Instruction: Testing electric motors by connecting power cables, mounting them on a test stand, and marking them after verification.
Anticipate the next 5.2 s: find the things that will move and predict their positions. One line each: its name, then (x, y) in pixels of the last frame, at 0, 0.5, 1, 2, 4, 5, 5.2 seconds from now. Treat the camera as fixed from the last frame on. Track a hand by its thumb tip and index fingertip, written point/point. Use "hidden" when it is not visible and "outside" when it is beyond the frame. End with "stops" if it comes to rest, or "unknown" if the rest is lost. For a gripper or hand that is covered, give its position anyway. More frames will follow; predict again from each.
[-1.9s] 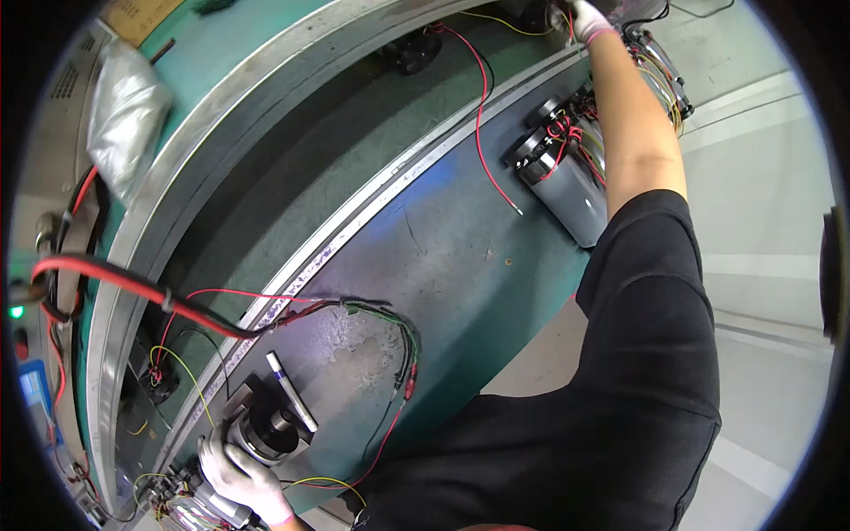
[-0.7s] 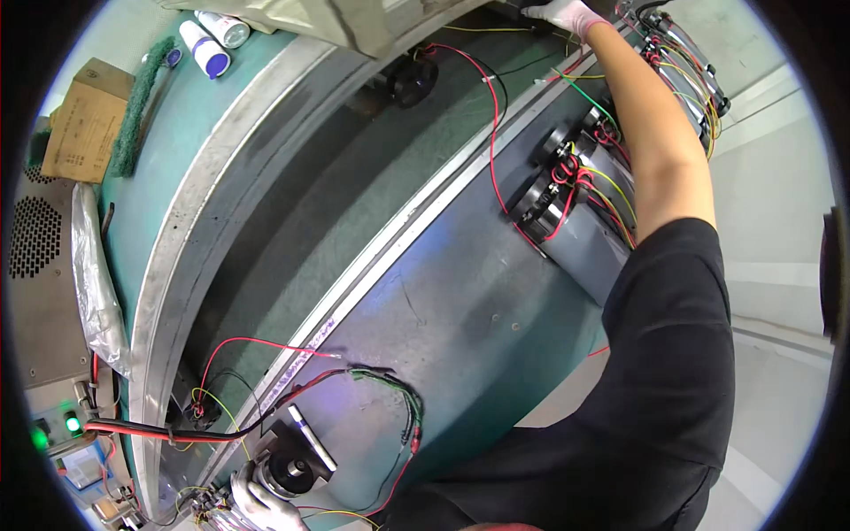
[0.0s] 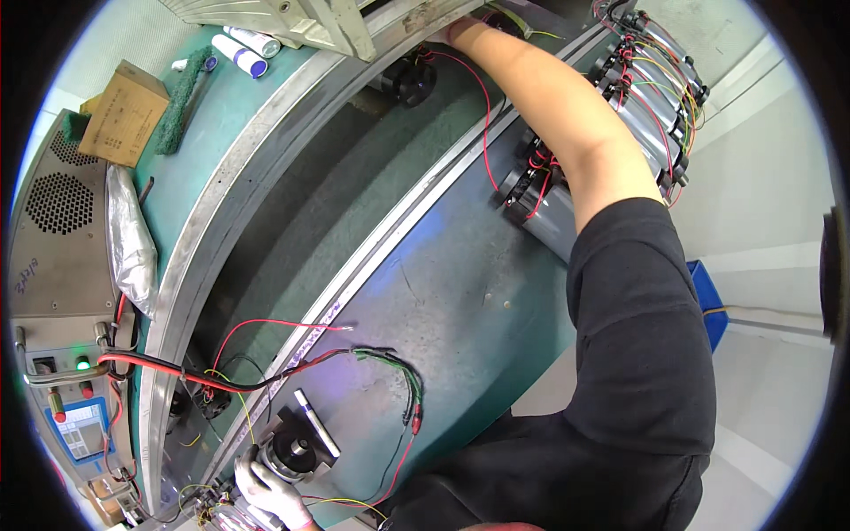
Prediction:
left hand: (251, 462)/(249, 451) (256, 458)/(254, 445) (255, 460)/(250, 447) (254, 463)/(249, 450) (250, 474)/(245, 463) (276, 447)/(272, 450) (275, 447)/(271, 450)
right hand: (419, 19)/(417, 1) outside (516, 38)/(522, 25) (465, 55)/(483, 53) (497, 45)/(503, 42) (328, 468)/(317, 467) (343, 457)/(326, 452)

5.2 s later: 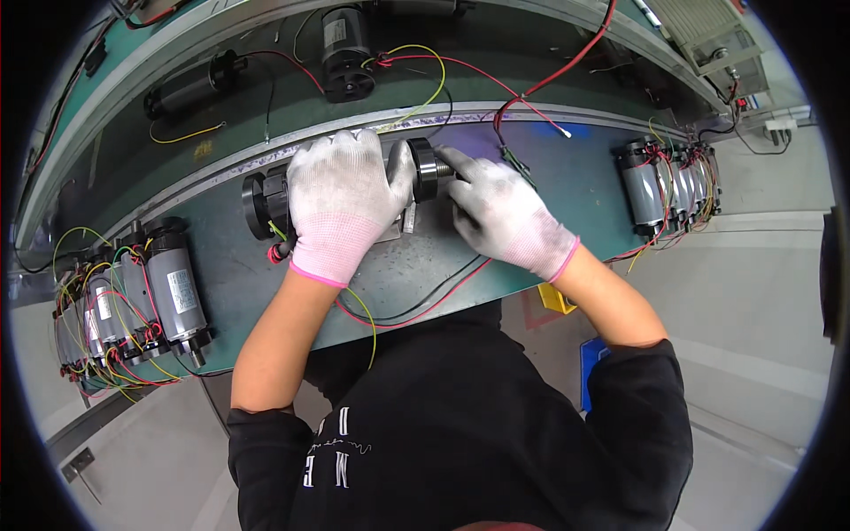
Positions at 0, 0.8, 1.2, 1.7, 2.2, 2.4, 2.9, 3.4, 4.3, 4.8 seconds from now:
grey cylindrical electric motor: (345, 189) (340, 188) (358, 178) (353, 180) (345, 188) (339, 184) (339, 187) (326, 191) stops
white marker pen with purple band: (409, 215) (409, 215) (409, 215) (409, 215) (409, 215) (435, 199) (492, 184) (370, 187) (195, 247) (265, 165)
small white and purple marker cap: (432, 146) (432, 146) (432, 146) (432, 146) (432, 152) (432, 154) (491, 146) (281, 272) (258, 311) (255, 306)
red and black test cable with clips: (515, 162) (515, 162) (513, 223) (571, 133) stops
left hand: (402, 150)/(363, 161) (396, 155)/(359, 163) (448, 242)/(443, 211) (438, 200)/(434, 142) (415, 196)/(415, 136) (404, 197)/(409, 135) (415, 197)/(425, 136) (322, 297)/(317, 256) (293, 322)/(283, 301) (284, 312)/(284, 305)
right hand: (466, 212)/(459, 193) (538, 90)/(521, 34) (536, 230)/(522, 206) (484, 179)/(467, 159) (426, 194)/(429, 150) (420, 199)/(417, 156) (472, 177)/(454, 169) (384, 183)/(393, 176) (235, 249)/(244, 230) (275, 80)/(289, 69)

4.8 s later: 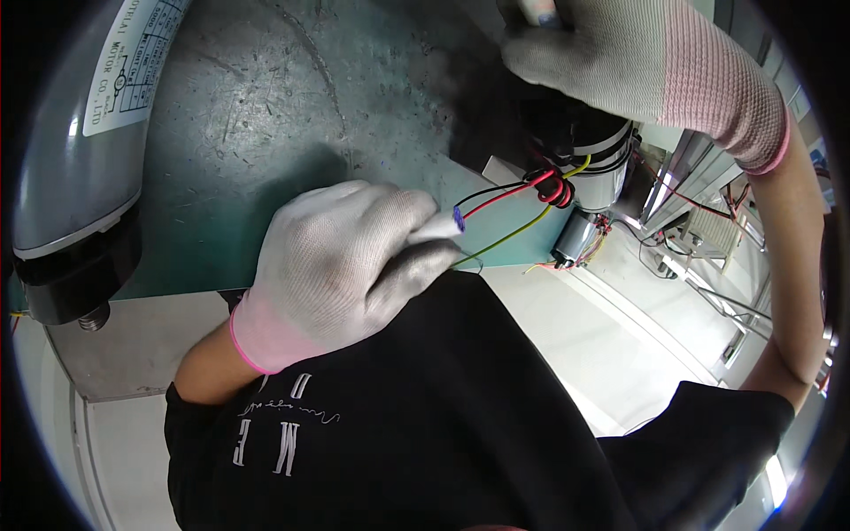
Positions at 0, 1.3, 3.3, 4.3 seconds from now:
white marker pen with purple band: (538, 11) (531, 228) (508, 197) (493, 174)
small white and purple marker cap: (442, 224) (540, 199) (544, 171) (541, 156)
left hand: (443, 242)/(422, 217) (563, 179)/(625, 158) unknown
right hand: (670, 42)/(664, 38) (538, 211)/(544, 197) (529, 203)/(552, 183) (613, 73)/(614, 67)

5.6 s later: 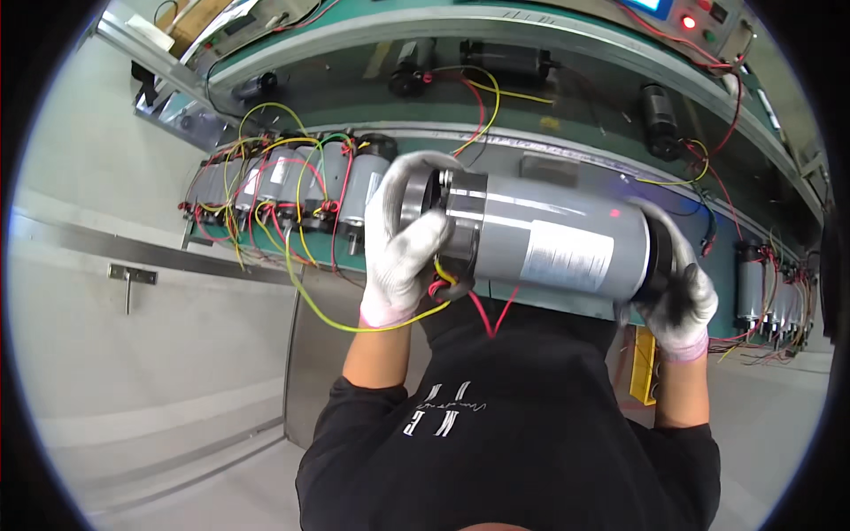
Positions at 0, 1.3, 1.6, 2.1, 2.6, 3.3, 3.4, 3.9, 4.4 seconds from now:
grey cylindrical electric motor: (545, 239) (538, 201) (523, 170) stops
red and black test cable with clips: (708, 239) (708, 239) (708, 239) (701, 227) (689, 264) (674, 257) (672, 254) (661, 280) (662, 283)
left hand: (442, 213)/(456, 159) (475, 189)/(474, 153) (470, 149)/(474, 132) (611, 376)/(615, 368) (636, 232)/(635, 251) (624, 217)/(629, 241) (622, 215)/(626, 244) (628, 240)/(626, 263) (629, 255)/(635, 269)
right hand: (681, 228)/(617, 199) (600, 195)/(619, 168) (581, 199)/(593, 186) (691, 246)/(686, 222) (692, 247)/(686, 228) (678, 248)/(679, 220) (676, 249)/(677, 220) (679, 275)/(669, 242) (673, 271)/(668, 233)

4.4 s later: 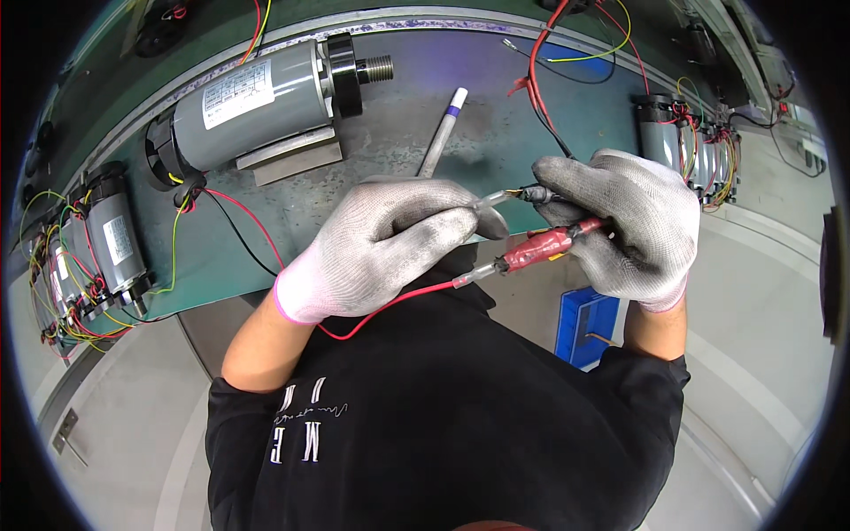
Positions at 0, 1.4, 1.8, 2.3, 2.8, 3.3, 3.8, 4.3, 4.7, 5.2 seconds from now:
white marker pen with purple band: (442, 134) (442, 134) (442, 134) (442, 134) (442, 134) (442, 134) (442, 134) (442, 134) (434, 150) (439, 132)
small white and purple marker cap: (460, 98) (460, 98) (460, 98) (460, 98) (460, 98) (460, 98) (460, 98) (458, 91) (457, 85) (455, 78)
red and black test cable with clips: (542, 232) (511, 178) (511, 178) (511, 178) (511, 178) (511, 178) (501, 173) (571, 60) stops
left hand: (463, 217)/(484, 224) (292, 60)/(279, 49) (311, 45)/(268, 67) (316, 43)/(273, 66) (312, 58)/(268, 74) (310, 53)/(270, 70) (389, 184)/(370, 145) (361, 99)/(350, 16) (340, 120)/(323, 42) (336, 120)/(332, 38)

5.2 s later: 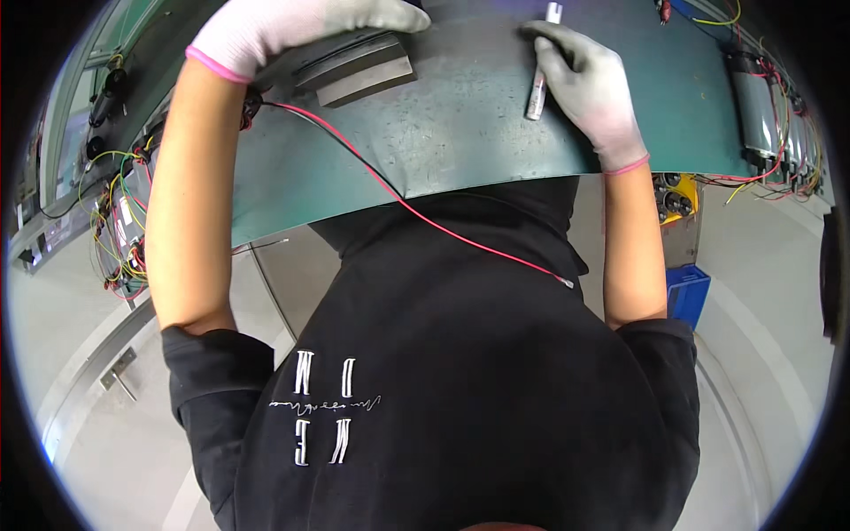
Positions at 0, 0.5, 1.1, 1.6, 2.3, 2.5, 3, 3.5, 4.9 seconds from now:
grey cylindrical electric motor: (325, 29) (316, 29) (316, 29) (316, 29) (316, 29) (316, 29) (316, 29) (297, 1) hidden
white marker pen with purple band: (543, 64) (540, 63) (222, 79) (245, 61) outside (130, 125) (631, 109) (574, 52) hidden
small white and purple marker cap: (554, 12) (460, 78) (354, 129) (379, 131) (359, 99) (339, 104) (493, 29) (570, 12) hidden
left hand: (427, 24)/outside (390, 121)/(371, 44) (290, 150)/(288, 148) (298, 156)/(291, 153) (242, 155)/(242, 147) (215, 181)/(213, 162) (380, 149)/(378, 111) outside unknown
right hand: (545, 49)/(532, 22) (444, 15)/(424, 18) (219, 116)/(222, 97) (237, 108)/(236, 88) (179, 21)/(199, 13) (176, 158)/(193, 121) (373, 175)/(394, 85) outside (724, 336)/(507, 230)

